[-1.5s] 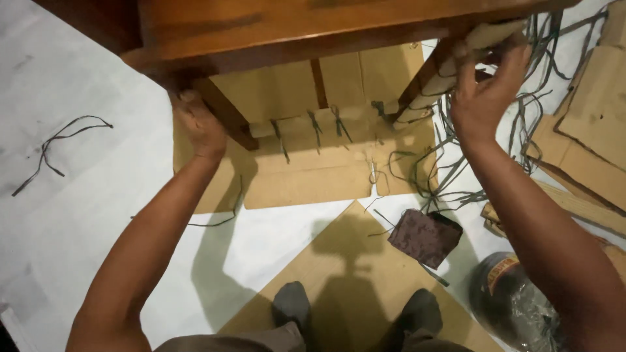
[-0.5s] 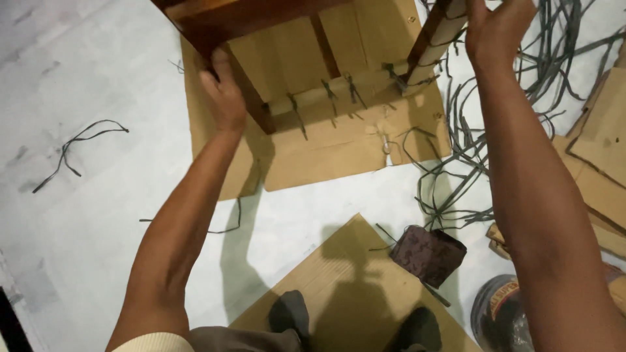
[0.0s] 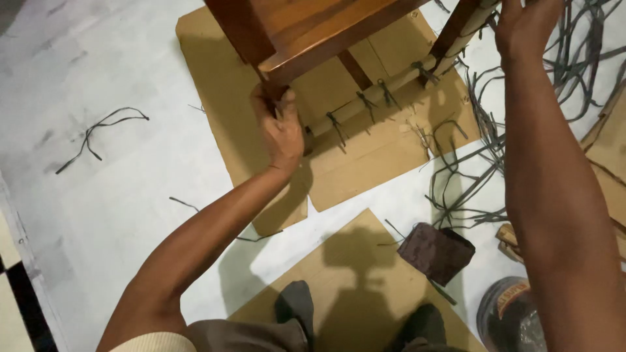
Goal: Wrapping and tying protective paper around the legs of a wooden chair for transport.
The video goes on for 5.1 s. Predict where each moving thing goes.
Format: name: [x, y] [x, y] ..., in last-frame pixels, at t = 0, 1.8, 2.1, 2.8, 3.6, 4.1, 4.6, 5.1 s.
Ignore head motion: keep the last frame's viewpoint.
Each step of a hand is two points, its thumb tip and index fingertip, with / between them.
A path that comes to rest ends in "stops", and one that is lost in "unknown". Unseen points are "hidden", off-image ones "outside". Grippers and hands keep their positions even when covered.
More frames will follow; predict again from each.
wooden chair: [328, 39] [313, 58] [322, 66] [316, 64] stops
folded cardboard wrapping strip: outside outside outside outside [611, 238] [461, 192] [377, 153] [364, 144]
large flat cardboard sheet: [323, 103] [319, 131] stops
left hand: [291, 93]/[273, 81] [333, 96]/[353, 92] [356, 110]/[355, 85] [431, 220]/[412, 187] [440, 227]/[437, 215] [427, 193]/[429, 178] [357, 152]/[358, 137] [359, 139]/[353, 118]

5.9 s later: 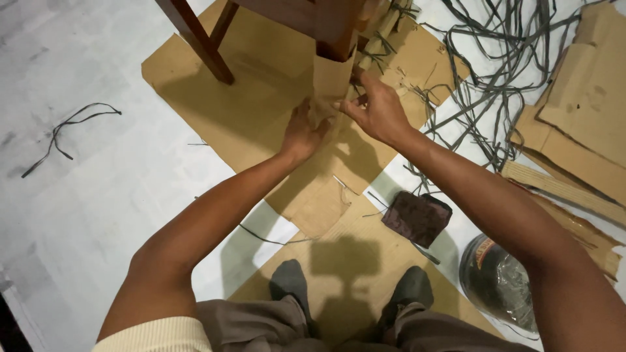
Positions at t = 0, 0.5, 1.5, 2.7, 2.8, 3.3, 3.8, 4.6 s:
folded cardboard wrapping strip: [331, 90] [334, 77] stops
dark purple pouch: [417, 218] [417, 218] [417, 218] [417, 218] [417, 218] [417, 218] [414, 207] [343, 139]
short dark tie string: hidden hidden [405, 174] [402, 166] [403, 160] [383, 142] [350, 157] [337, 201]
left hand: [329, 120]/[308, 101] [351, 167]/[347, 154] [361, 183]/[363, 170] [358, 180]/[360, 171] [361, 177]/[364, 167] [373, 145]/[380, 145] [338, 150]/[337, 158] [316, 194]/[311, 200]
right hand: [341, 101]/[351, 69] [403, 140]/[405, 140] [418, 167]/[414, 155] [411, 169]/[415, 169] [411, 165]/[415, 165] [391, 147]/[388, 146] [410, 187]/[417, 180] [338, 148]/[340, 137]

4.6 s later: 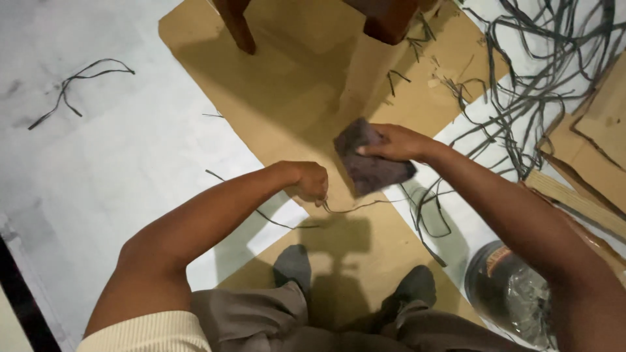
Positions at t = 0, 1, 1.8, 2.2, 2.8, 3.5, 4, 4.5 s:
folded cardboard wrapping strip: [370, 70] [370, 70] [373, 83] [371, 90] [368, 89] [366, 92] stops
dark purple pouch: [372, 158] [323, 138] stops
short dark tie string: [347, 208] [376, 122] [394, 79] [349, 40] [352, 37] [365, 69] [384, 75] [390, 83]
left hand: [325, 199]/[320, 204] [344, 125]/[346, 123] [390, 85]/[381, 47] [385, 92]/[382, 58] [338, 59]/[345, 24] [362, 80]/[368, 72] [368, 78]/[373, 73] [375, 82]/[379, 80]
right hand: [356, 155]/[357, 142] [406, 125]/[404, 126] [406, 62]/[398, 66] [370, 76]/[385, 64] [369, 74]/[376, 69] [369, 71]/[379, 72] [387, 82]/[391, 73] [394, 108]/[397, 102]

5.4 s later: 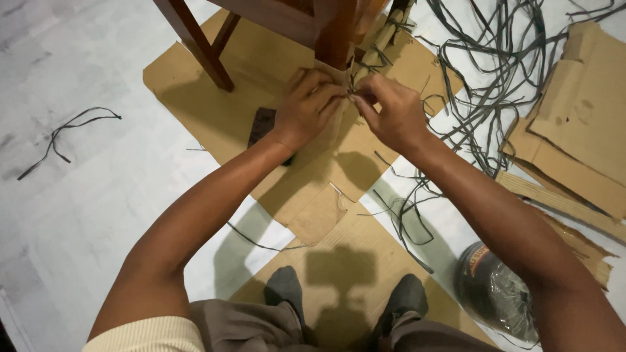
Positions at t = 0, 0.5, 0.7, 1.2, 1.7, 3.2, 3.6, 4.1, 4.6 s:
short dark tie string: [349, 90] [343, 98] [342, 100] [337, 100] [342, 85] [341, 89] [340, 89] [342, 90] [337, 89]
left hand: [343, 94]/[344, 95] [335, 94]/[337, 91] [334, 106]/[335, 96] [337, 107]/[336, 100] [318, 95]/[320, 89] [329, 95]/[340, 84] [332, 89]/[336, 88] stops
right hand: [355, 92]/[358, 93] [349, 101]/[350, 100] [346, 104]/[348, 105] [348, 105]/[349, 107] [366, 84]/[371, 86] [345, 93]/[341, 93] [348, 92]/[343, 91] [349, 88]/[348, 89] [345, 94]/[342, 92]

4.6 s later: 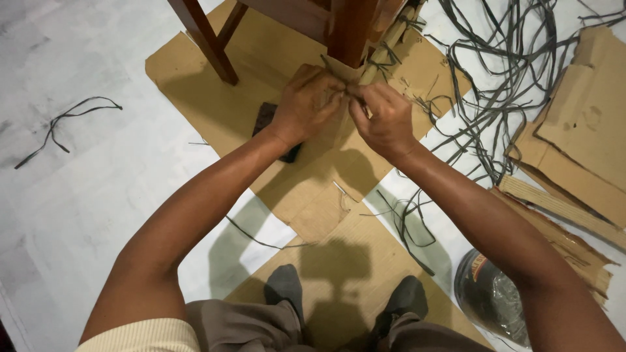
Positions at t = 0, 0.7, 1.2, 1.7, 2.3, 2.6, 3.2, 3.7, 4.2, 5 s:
short dark tie string: [345, 88] [349, 86] [349, 87] [351, 89] [357, 93] [359, 93] [349, 88] stops
short dark tie string: [394, 164] [394, 164] [394, 164] [394, 164] [394, 164] [394, 164] [394, 164] [396, 165] [387, 166] [355, 124]
left hand: [339, 90]/[341, 87] [337, 97]/[344, 86] [338, 92]/[342, 85] [333, 94]/[335, 80] [337, 87]/[337, 85] [336, 88]/[335, 83] [374, 151]/[376, 147] [368, 191]/[371, 183] [367, 186]/[383, 170] [316, 122]/[312, 120]
right hand: [353, 93]/[350, 92] [355, 99]/[349, 93] [354, 98]/[350, 93] [365, 100]/[368, 101] [372, 101]/[376, 105] [376, 102]/[380, 105] [415, 137]/[414, 135] [412, 194]/[406, 185] [393, 188]/[384, 182] [399, 122]/[394, 120]

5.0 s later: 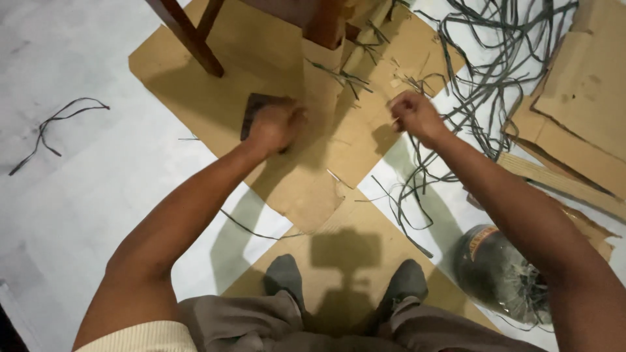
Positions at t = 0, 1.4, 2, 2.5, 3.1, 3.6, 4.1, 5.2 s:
short dark tie string: [347, 112] [319, 92] [325, 112] [329, 123] [321, 107] [325, 108] stops
left hand: [309, 113]/[305, 111] [294, 94]/[296, 89] [322, 118]/[324, 110] [329, 123]/[329, 118] [325, 127]/[330, 123] [321, 120]/[324, 112] [320, 112]/[323, 103] [305, 93]/[306, 79]
right hand: [394, 108]/[389, 107] [353, 101]/[348, 99] [339, 126]/[333, 129] [334, 134]/[331, 134] [331, 108]/[323, 107] [333, 112]/[332, 116] [333, 112]/[332, 114] [334, 104]/[337, 104]

